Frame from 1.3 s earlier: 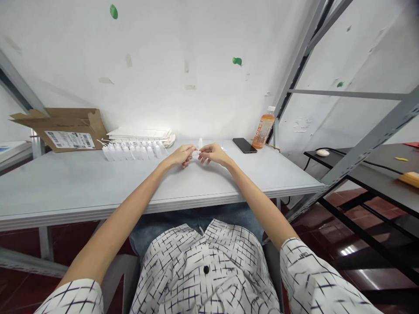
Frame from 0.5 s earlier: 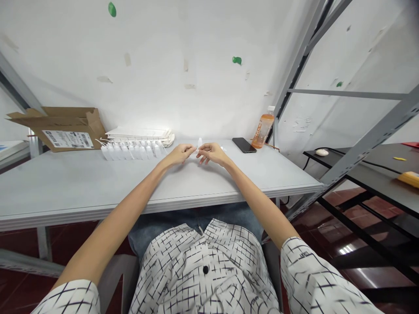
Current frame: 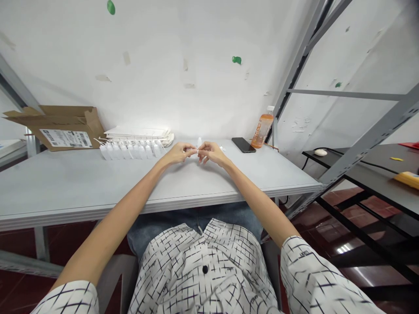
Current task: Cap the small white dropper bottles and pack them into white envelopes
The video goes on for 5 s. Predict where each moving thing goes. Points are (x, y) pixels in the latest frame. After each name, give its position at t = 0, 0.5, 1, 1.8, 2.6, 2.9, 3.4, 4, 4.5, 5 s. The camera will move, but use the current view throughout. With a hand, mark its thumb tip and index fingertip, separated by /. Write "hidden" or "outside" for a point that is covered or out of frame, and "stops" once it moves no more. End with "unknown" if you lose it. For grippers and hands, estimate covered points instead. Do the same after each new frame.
right hand: (196, 152)/(200, 152) (197, 150)/(200, 149) (197, 146)/(201, 142) (198, 148)/(200, 147) (199, 147)/(200, 145) (198, 146)/(199, 145) (199, 149)/(202, 147) stops

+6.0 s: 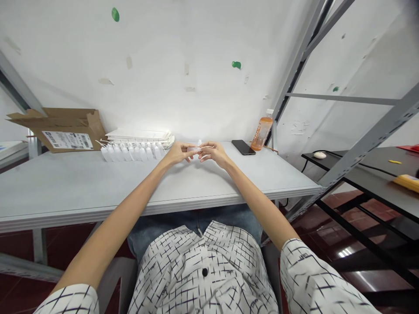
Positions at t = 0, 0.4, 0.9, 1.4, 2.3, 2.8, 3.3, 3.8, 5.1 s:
left hand: (201, 153)/(199, 149) (200, 152)/(198, 147) (199, 155)/(198, 150) (199, 148)/(195, 154) (199, 152)/(199, 154) (199, 151)/(198, 151) (199, 147)/(195, 153) (200, 152)/(199, 151) (199, 148)/(190, 153)

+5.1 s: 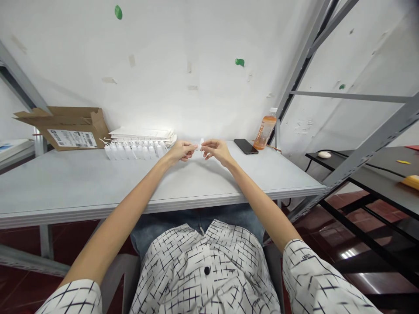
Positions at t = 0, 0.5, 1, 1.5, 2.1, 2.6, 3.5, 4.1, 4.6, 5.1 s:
small white cap with strap: (200, 147) (200, 149) (201, 150) (201, 150) (203, 148) (222, 149) hidden hidden hidden hidden
small white cap with strap: hidden hidden hidden hidden hidden (225, 150) (224, 148) (200, 144) (199, 148) (198, 150)
left hand: (202, 147)/(192, 152) (200, 152)/(197, 154) (198, 153)/(198, 151) (199, 153)/(199, 148) (199, 150)/(197, 151) (199, 150)/(199, 147) (195, 145)/(195, 144) (197, 146)/(195, 147) stops
right hand: (201, 148)/(203, 146) (199, 151)/(204, 150) (200, 151)/(205, 150) (203, 150)/(208, 150) (204, 145)/(205, 145) (230, 142)/(226, 142) (222, 146)/(219, 148) (203, 142)/(204, 144) (200, 149)/(202, 148) (199, 152)/(198, 151)

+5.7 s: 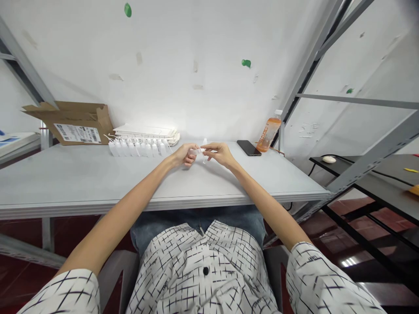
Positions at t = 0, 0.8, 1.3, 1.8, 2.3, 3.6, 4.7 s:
right hand: (202, 153)/(200, 149) (202, 149)/(207, 158) (203, 146)/(209, 160) (200, 151)/(204, 152) (203, 145)/(205, 153) (201, 146)/(206, 157) (203, 144)/(209, 156)

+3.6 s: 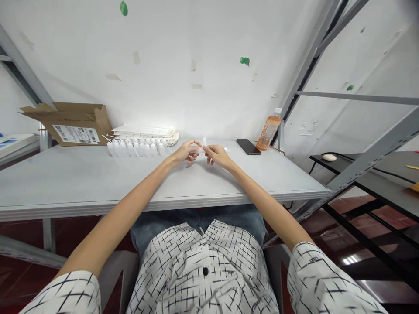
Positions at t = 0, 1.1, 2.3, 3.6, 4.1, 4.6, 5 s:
small white dropper bottle: (196, 153) (197, 152) (197, 151) (197, 150) (197, 143) (193, 148) (195, 157)
small white cap with strap: (202, 149) (203, 148) (203, 148) (202, 146) (201, 140) (197, 141) (201, 149)
right hand: (200, 145)/(205, 156) (202, 143)/(208, 156) (202, 146)/(208, 157) (204, 142)/(211, 155) (199, 153)/(204, 155) (206, 147)/(209, 147) (206, 145)/(208, 145)

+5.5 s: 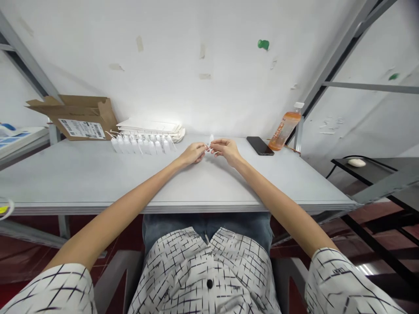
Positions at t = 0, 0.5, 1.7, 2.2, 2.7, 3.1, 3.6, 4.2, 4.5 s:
left hand: (209, 149)/(206, 153) (206, 147)/(205, 154) (201, 153)/(201, 159) stops

